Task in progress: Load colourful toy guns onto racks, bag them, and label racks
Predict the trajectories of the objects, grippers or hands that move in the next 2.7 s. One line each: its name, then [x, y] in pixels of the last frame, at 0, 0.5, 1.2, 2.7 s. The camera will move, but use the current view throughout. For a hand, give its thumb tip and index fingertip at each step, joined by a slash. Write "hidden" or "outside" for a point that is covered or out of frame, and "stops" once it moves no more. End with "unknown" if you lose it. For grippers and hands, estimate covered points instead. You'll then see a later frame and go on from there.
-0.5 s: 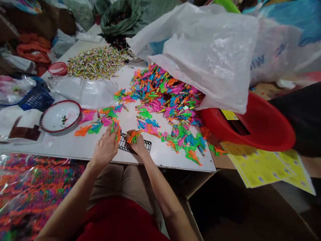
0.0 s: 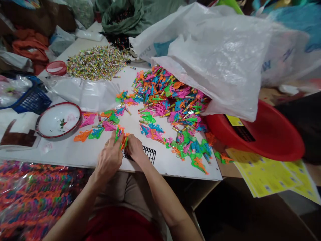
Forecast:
black plastic rack: [134, 152] [133, 155] [135, 149] [127, 144]
bunch of green and orange toy guns: [124, 141] [126, 138] [125, 141] [115, 134]
blue and pink toy guns: hidden hidden [164, 91] [129, 143]
left hand: [119, 148]/[123, 134] [118, 151]/[126, 138] [117, 151]/[124, 136] [110, 144]/[111, 127]
right hand: [129, 144]/[126, 139] [128, 141]/[126, 141] [163, 97]/[159, 95] [124, 148]/[124, 146]

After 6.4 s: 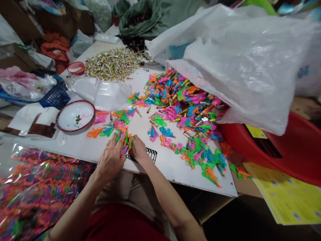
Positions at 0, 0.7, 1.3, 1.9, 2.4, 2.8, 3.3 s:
black plastic rack: [132, 151] [135, 151] [135, 145] [134, 144] [132, 145] [134, 144] [137, 143]
pink and orange toy guns: hidden hidden [141, 102] [140, 122] [139, 141] [134, 148] [128, 145]
left hand: [123, 151]/[125, 133] [132, 132]/[132, 128] [127, 130]/[128, 128] [127, 128]/[126, 127] [131, 134]/[131, 127] [130, 132]/[132, 125] [131, 130]/[134, 124]
right hand: [132, 144]/[130, 142] [131, 142]/[130, 144] [143, 98]/[143, 96] [144, 128]/[142, 127] [135, 146]/[133, 144] [130, 153]/[129, 152] [131, 153]/[128, 154]

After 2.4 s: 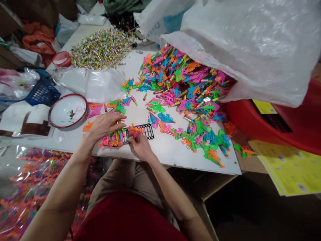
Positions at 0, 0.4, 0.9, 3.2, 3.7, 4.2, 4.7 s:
black plastic rack: [128, 135] [130, 135] [133, 132] hidden [134, 138] stops
pink and orange toy guns: [135, 131] [132, 139] [124, 136] hidden [129, 138] hidden hidden
bunch of green and orange toy guns: hidden hidden hidden hidden [150, 135] [131, 133] [127, 134]
right hand: [132, 136]/[130, 135] [128, 143]/[127, 143] [129, 144]/[125, 145] unknown

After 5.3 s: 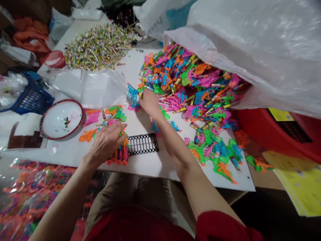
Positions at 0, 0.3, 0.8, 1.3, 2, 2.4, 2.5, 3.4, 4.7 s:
black plastic rack: [130, 145] [130, 149] [131, 148] [132, 151] stops
blue toy gun: [132, 96] [147, 151] [138, 153] [130, 154] [128, 159] [131, 156] [130, 156] [129, 160] hidden
green toy gun: hidden hidden hidden hidden hidden [146, 92] [138, 105] [137, 143] [130, 153]
left hand: [126, 135]/[125, 126] [126, 135]/[126, 125] [126, 135]/[125, 126] [128, 136]/[127, 126] [128, 137]/[130, 128] [127, 137]/[130, 131] [127, 138]/[130, 132] [128, 138]/[130, 127] [130, 139]/[132, 135]
right hand: [142, 100]/[141, 98] [138, 156]/[135, 156] [133, 158]/[131, 158] [134, 158]/[130, 157] [135, 168]/[124, 156] [151, 91]/[148, 90] [142, 106]/[140, 106] [132, 144]/[130, 141] [175, 82]/[173, 78]

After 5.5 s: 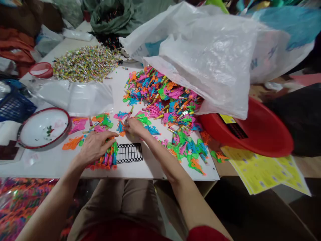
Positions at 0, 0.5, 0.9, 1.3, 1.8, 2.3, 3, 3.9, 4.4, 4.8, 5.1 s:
blue and orange toy guns: [121, 127] [131, 124] [124, 157] [118, 154] [116, 154] [114, 156] [117, 158] [116, 156] [115, 156] hidden hidden
green and pink toy guns: hidden hidden hidden hidden hidden hidden [156, 103] [132, 127] [133, 133] [123, 149] [119, 149]
left hand: [116, 137]/[118, 135] [115, 138]/[116, 134] [115, 138]/[116, 134] [115, 138]/[116, 133] [115, 138]/[116, 133] [116, 138]/[117, 134] [117, 140]/[118, 136] [116, 139]/[117, 136] [115, 139]/[116, 135] [116, 138]/[117, 135] [121, 142]/[120, 134]
right hand: [125, 128]/[127, 123] [128, 142]/[130, 137] [121, 163]/[118, 161] [122, 163]/[118, 162] [119, 167]/[118, 154] [120, 169]/[118, 155] [157, 107]/[153, 104] [135, 136]/[132, 135] [127, 140]/[126, 134] [123, 148]/[119, 146] [122, 149]/[119, 145]

